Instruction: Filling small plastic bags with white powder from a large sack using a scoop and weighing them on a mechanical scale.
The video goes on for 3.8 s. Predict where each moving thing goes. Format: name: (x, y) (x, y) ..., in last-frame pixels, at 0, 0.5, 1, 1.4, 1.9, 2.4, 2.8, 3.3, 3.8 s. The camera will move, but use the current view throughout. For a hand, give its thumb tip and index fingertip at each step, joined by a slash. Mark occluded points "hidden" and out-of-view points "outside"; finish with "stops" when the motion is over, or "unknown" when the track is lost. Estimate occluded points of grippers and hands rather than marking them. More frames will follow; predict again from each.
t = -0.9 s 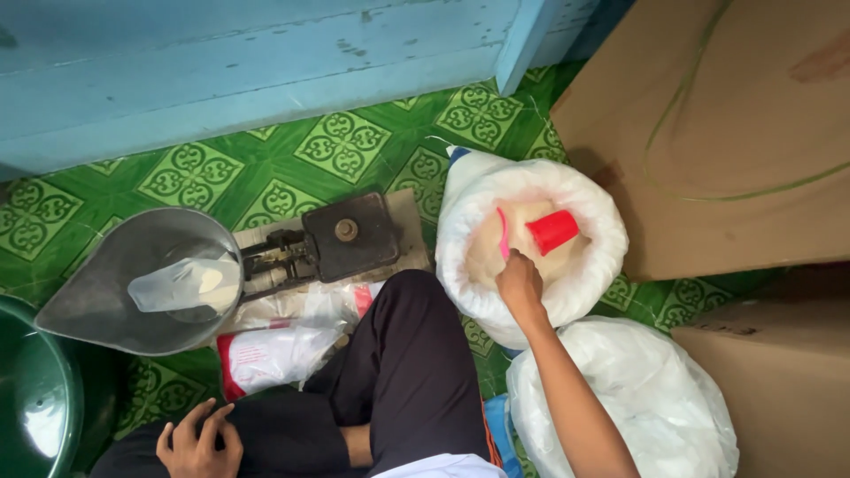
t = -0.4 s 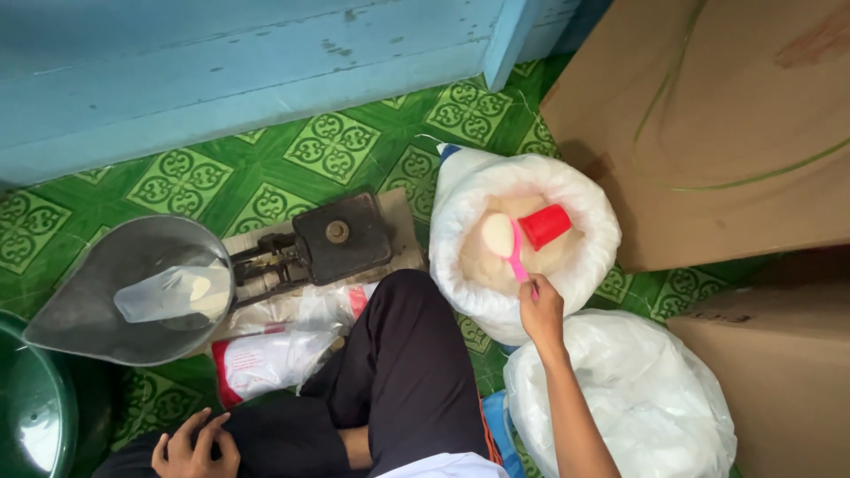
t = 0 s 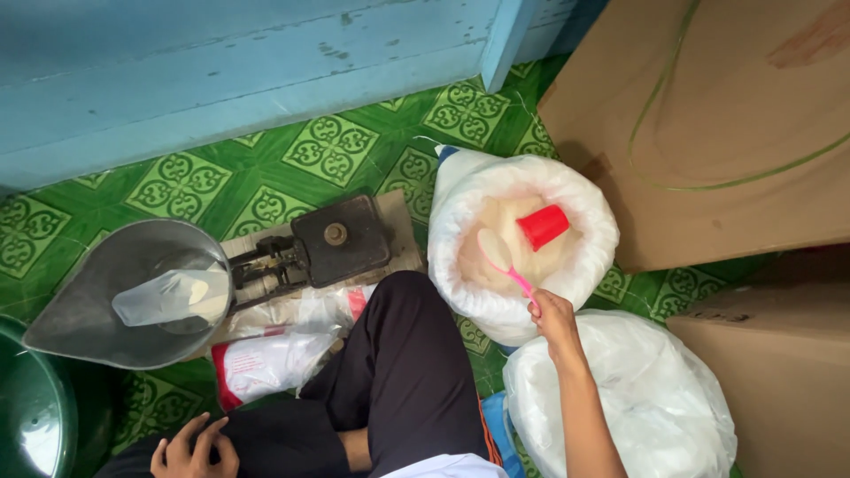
pink plastic scoop: (506, 266) (514, 263) (521, 261) (532, 254) (411, 241) (242, 281) (216, 293) (239, 278) (272, 272)
small clear plastic bag with white powder: (173, 297) (173, 297) (173, 297) (173, 297) (173, 297) (176, 300) (177, 303) (172, 305) (223, 282)
left hand: (213, 435)/(225, 422) (212, 434)/(224, 423) (211, 434)/(222, 423) (188, 437)/(200, 421) (123, 385)/(120, 370) (134, 340)/(137, 341) (145, 336)/(156, 349) (144, 348)/(143, 352) (154, 276)/(191, 250)
right hand: (533, 292)/(523, 298) (537, 294)/(527, 299) (542, 293)/(533, 291) (566, 277)/(565, 275) (462, 252)/(461, 248) (279, 281)/(282, 275) (247, 295)/(247, 285) (268, 282)/(274, 270) (307, 277)/(306, 267)

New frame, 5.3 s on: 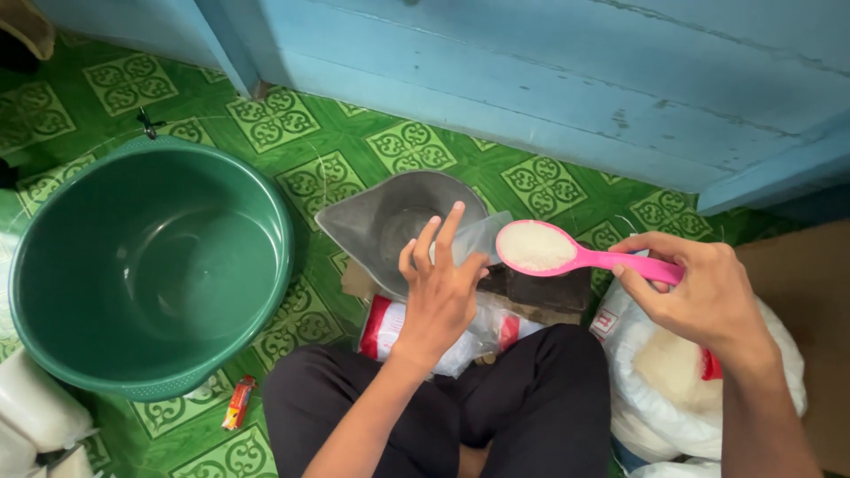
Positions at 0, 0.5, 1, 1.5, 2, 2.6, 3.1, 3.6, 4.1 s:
pink plastic scoop: (579, 256) (553, 250) (542, 247) (528, 244) (494, 238) (511, 241) (704, 299) (730, 383) (675, 351)
small clear plastic bag with white powder: (474, 242) (470, 247) (462, 248) (456, 250) (460, 250) (461, 247) (472, 248) stops
left hand: (472, 262)/(477, 275) (470, 267)/(476, 283) (457, 270)/(460, 257) (444, 286)/(446, 219) (443, 289)/(448, 216) (432, 287)/(432, 221) (447, 341)/(419, 277) (500, 385)/(486, 349) (519, 393)/(499, 362)
right hand: (627, 271)/(618, 257) (599, 261)/(590, 252) (589, 260)/(578, 249) (573, 253)/(561, 246) (509, 236)/(521, 233) (539, 237)/(544, 227) (753, 325)/(748, 312) (739, 422)/(735, 405) (682, 364)/(675, 346)

